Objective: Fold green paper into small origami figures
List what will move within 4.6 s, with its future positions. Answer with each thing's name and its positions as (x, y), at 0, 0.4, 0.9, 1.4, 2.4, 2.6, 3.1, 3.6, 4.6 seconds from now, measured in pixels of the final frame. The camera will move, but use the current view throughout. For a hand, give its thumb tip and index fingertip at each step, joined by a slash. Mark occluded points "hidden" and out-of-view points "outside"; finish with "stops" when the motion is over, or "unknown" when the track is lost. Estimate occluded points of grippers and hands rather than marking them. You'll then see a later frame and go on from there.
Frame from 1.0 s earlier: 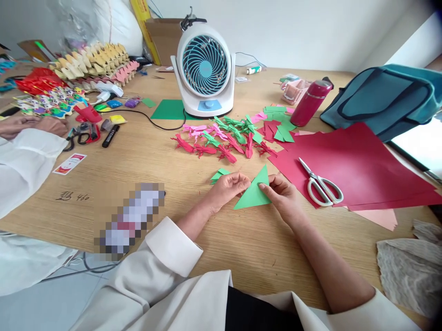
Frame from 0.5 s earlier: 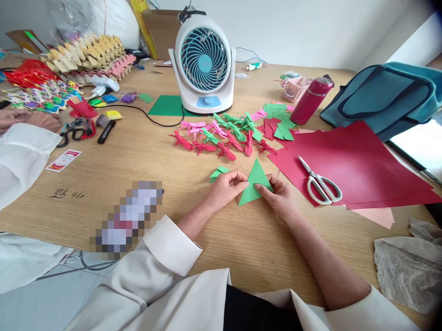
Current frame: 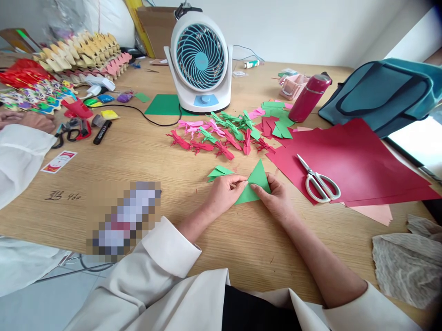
left hand: (247, 183)/(250, 183) (247, 185)/(247, 191) (248, 184)/(249, 188) (249, 184)/(251, 187) (246, 182)/(248, 187) (246, 180)/(245, 187) (249, 183)/(248, 191) (251, 184)/(250, 190) (249, 179)/(239, 188)
right hand: (252, 184)/(255, 183) (251, 185)/(253, 181) (260, 180)/(262, 182) (258, 181)/(262, 186) (254, 185)/(256, 189) (255, 185)/(260, 192) (250, 189)/(255, 194) (254, 188)/(257, 195) (258, 182)/(257, 184)

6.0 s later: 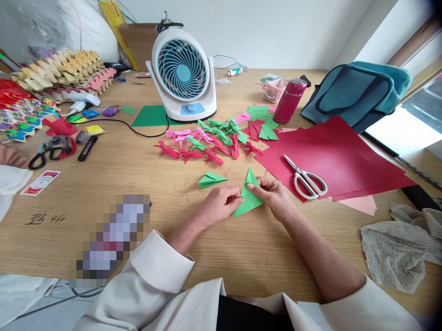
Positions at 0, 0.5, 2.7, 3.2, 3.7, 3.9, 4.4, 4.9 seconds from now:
green folded paper triangle: (248, 195) (250, 197) (242, 178) (242, 180) (246, 184) (244, 188) (245, 187) (244, 192)
left hand: (242, 200)/(232, 205) (244, 202)/(233, 208) (239, 186)/(231, 192) (237, 187)/(233, 175) (239, 187)/(239, 187) (236, 184)/(236, 186) (240, 190)/(236, 195) (237, 193)/(236, 197)

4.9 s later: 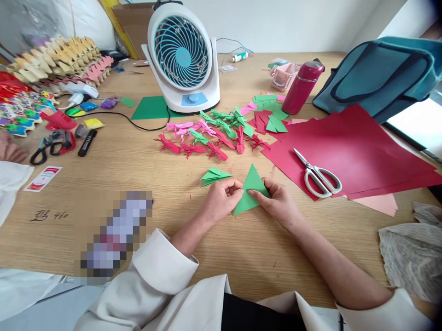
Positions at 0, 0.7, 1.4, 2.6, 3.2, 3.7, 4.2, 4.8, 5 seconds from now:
green folded paper triangle: (251, 190) (248, 196) (251, 200) (254, 198) (248, 185) (252, 183) (248, 181) stops
left hand: (243, 191)/(242, 195) (247, 190)/(244, 192) (249, 188)/(247, 190) (256, 195)/(250, 188) (246, 183)/(239, 181) (252, 189)/(244, 194) (252, 188)/(239, 194) stops
right hand: (249, 191)/(253, 193) (252, 192)/(252, 192) (257, 195)/(252, 197) (258, 192)/(253, 192) (245, 194)/(253, 202) (246, 192)/(254, 200) (246, 193)/(251, 204) (244, 199)/(252, 207) (245, 199)/(252, 207)

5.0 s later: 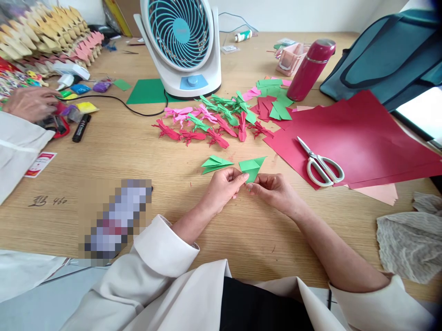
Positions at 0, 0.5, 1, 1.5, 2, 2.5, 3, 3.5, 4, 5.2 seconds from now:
green folded paper triangle: (251, 168) (251, 168) (251, 167) (252, 168) (254, 170) (256, 169) (257, 169) (255, 170) (257, 173) (259, 174)
left hand: (251, 176)/(240, 182) (251, 175)/(241, 182) (253, 175)/(242, 183) (253, 174)/(243, 181) (247, 174)/(244, 179) (250, 172)/(248, 176) (251, 172)/(248, 177) (250, 173)/(247, 178) (252, 176)/(247, 180) (251, 178)/(246, 181)
right hand: (246, 186)/(253, 195) (246, 186)/(253, 194) (245, 186)/(252, 194) (245, 186)/(254, 194) (245, 184)/(254, 192) (250, 178)/(254, 187) (248, 180)/(252, 187) (250, 179)/(254, 185) (252, 176)/(252, 177) (250, 181)/(253, 184)

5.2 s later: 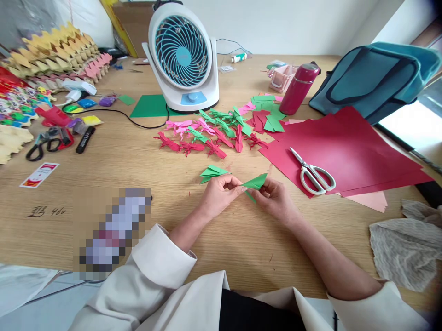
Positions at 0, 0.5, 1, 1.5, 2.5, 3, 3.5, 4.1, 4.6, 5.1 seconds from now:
green folded paper triangle: (255, 183) (253, 182) (250, 183) (250, 181) (247, 188) (244, 190) (245, 191) (246, 192) (245, 195) (252, 183)
left hand: (247, 187)/(242, 190) (249, 188)/(242, 192) (248, 187)/(243, 192) (248, 188)/(241, 191) (249, 188)/(242, 191) (252, 189)/(240, 191) (251, 190)/(241, 183) (251, 190)/(243, 181) (244, 181)/(237, 174) (250, 188)/(244, 193)
right hand: (247, 190)/(250, 193) (247, 190)/(251, 192) (249, 189)/(254, 195) (249, 188)/(253, 192) (249, 188)/(254, 193) (247, 191)/(252, 197) (246, 192)/(251, 197) (243, 199)/(251, 202) (243, 203)/(251, 205) (247, 190)/(254, 193)

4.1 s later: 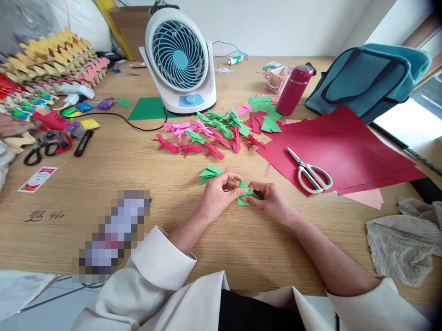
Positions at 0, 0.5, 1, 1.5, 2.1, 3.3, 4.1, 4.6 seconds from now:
green folded paper triangle: (244, 192) (244, 196) (250, 183) (254, 190) (255, 201) (245, 195) (248, 192) (252, 196)
left hand: (249, 190)/(241, 181) (242, 181)/(235, 175) (248, 188)/(243, 193) (246, 192)/(240, 199) (246, 200)/(241, 203) (242, 184)/(236, 191) (243, 183)/(237, 192) (246, 187)/(242, 195)
right hand: (241, 199)/(249, 202) (242, 203)/(250, 205) (244, 190)/(252, 193) (246, 191)/(256, 194) (264, 173)/(265, 179) (248, 190)/(257, 196) (247, 190)/(253, 196) (250, 184)/(255, 190)

